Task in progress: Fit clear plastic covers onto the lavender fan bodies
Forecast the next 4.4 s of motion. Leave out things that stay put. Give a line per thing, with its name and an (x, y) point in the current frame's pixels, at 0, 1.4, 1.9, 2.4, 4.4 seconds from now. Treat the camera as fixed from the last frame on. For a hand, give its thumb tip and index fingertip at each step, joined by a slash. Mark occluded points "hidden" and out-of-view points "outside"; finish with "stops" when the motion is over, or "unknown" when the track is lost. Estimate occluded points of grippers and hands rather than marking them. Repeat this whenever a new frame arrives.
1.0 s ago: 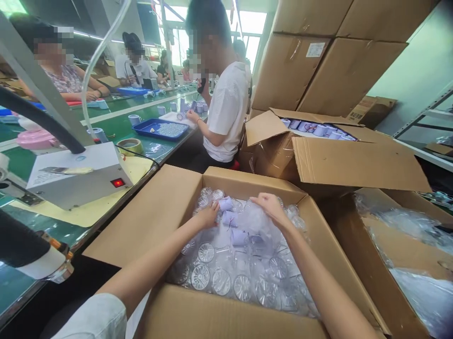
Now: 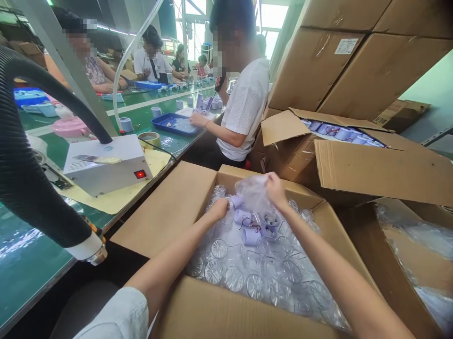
thin translucent plastic sheet: (253, 195) (243, 236) (273, 227) (326, 277) (266, 255)
right hand: (253, 181)/(255, 182) (218, 245)/(220, 247) (282, 215)/(282, 218) (299, 282)/(295, 287) (263, 220)/(266, 224)

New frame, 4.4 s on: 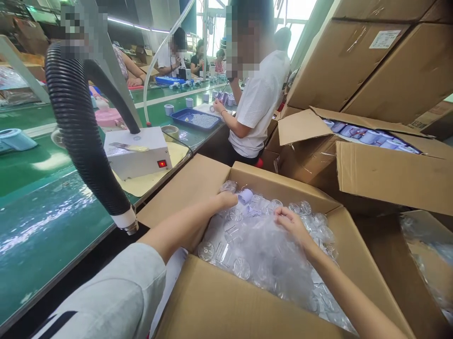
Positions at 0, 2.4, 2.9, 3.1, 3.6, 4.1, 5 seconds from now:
thin translucent plastic sheet: (275, 250) (154, 268) (222, 236) (220, 234) (233, 257) (225, 231) (246, 232)
left hand: (242, 204)/(241, 199) (163, 247)/(160, 243) (219, 230)/(223, 231) (216, 223)/(220, 210) (236, 256)/(239, 243) (230, 229)/(230, 224) (250, 225)/(248, 220)
right hand: (276, 215)/(278, 219) (204, 263)/(204, 267) (249, 257)/(241, 252) (255, 283)/(242, 282) (250, 257)/(250, 273) (291, 295)/(281, 294) (342, 301)/(323, 272)

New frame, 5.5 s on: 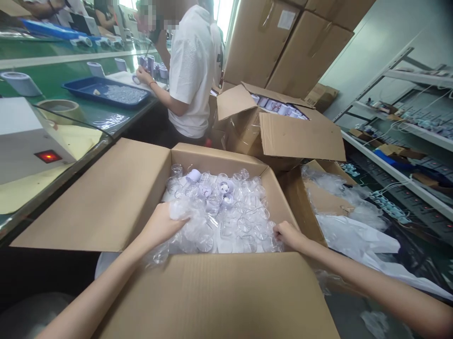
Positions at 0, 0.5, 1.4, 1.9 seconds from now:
thin translucent plastic sheet: (185, 222) (193, 232) (201, 228) (180, 234)
left hand: (187, 215)/(184, 219) (195, 228)/(198, 225) (200, 223)/(202, 224) (182, 224)/(185, 220)
right hand: (269, 235)/(273, 236) (263, 229)/(267, 231) (251, 186)/(251, 183) (254, 181)/(255, 180)

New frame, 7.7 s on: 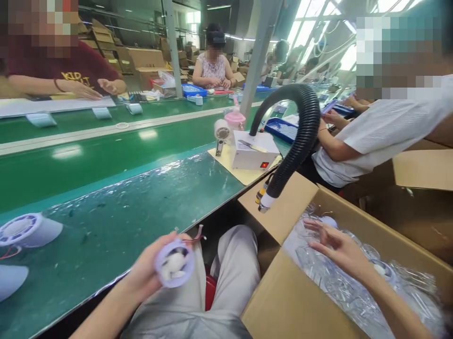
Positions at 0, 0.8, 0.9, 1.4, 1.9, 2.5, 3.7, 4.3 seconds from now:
lavender fan body: hidden (208, 270) (210, 274) (211, 278) (209, 284) (210, 288) (224, 268) (256, 228)
clear plastic cover: (326, 232) (221, 270) (223, 274) (225, 278) (225, 283) (227, 288) (235, 270) (262, 231)
right hand: (302, 242)/(315, 249) (223, 257)/(226, 279) (224, 257)/(228, 278) (225, 296)/(222, 268) (223, 292)/(221, 265) (225, 256)/(223, 283) (232, 291)/(233, 259) (264, 240)/(257, 218)

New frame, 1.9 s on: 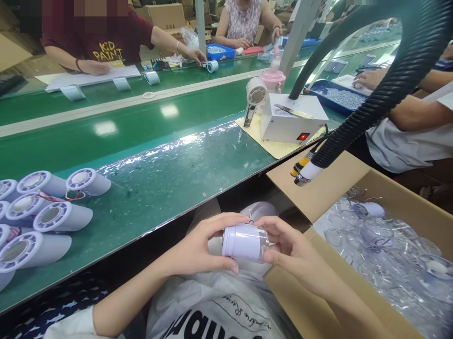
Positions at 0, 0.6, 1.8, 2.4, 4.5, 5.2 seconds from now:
lavender fan body: (241, 242) (242, 246) (255, 232) (291, 200) (154, 116) (154, 116)
clear plastic cover: (257, 244) (259, 249) (267, 235) (298, 204) (156, 121) (156, 121)
lavender fan body: hidden hidden hidden hidden (213, 231) (245, 232)
clear plastic cover: hidden hidden hidden hidden (293, 243) (257, 234)
left hand: (240, 277)/(249, 219) (239, 280)/(251, 226) (249, 256)/(259, 209) (284, 211)/(290, 186) (217, 203)/(224, 219) (249, 256)/(254, 214)
right hand: (258, 251)/(253, 228) (261, 219)/(254, 244) (263, 253)/(265, 225) (301, 213)/(292, 192) (285, 243)/(271, 221) (265, 219)/(265, 237)

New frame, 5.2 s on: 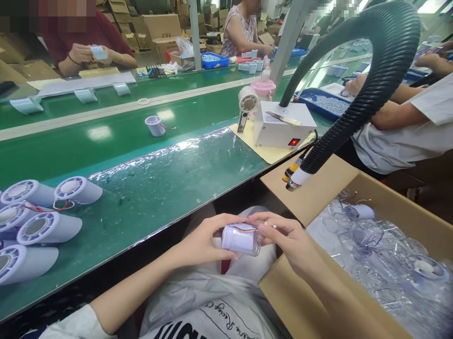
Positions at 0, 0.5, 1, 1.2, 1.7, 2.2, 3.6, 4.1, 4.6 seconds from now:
lavender fan body: (238, 239) (237, 244) (237, 247) (236, 248) (236, 252) (235, 247) (138, 130) (146, 130) (146, 130)
clear plastic cover: (249, 241) (252, 247) (252, 249) (251, 250) (252, 254) (248, 250) (141, 135) (148, 134) (148, 134)
left hand: (242, 264)/(247, 220) (240, 278)/(247, 223) (234, 282)/(246, 225) (232, 283)/(245, 226) (231, 286)/(245, 230) (233, 267)/(239, 224) (148, 134)/(136, 128) (86, 181)/(88, 170) (165, 183)/(179, 198)
right hand: (256, 226)/(258, 243) (252, 262)/(249, 235) (256, 250)/(249, 234) (256, 242)/(249, 235) (251, 221)/(243, 259) (248, 271)/(249, 232) unknown

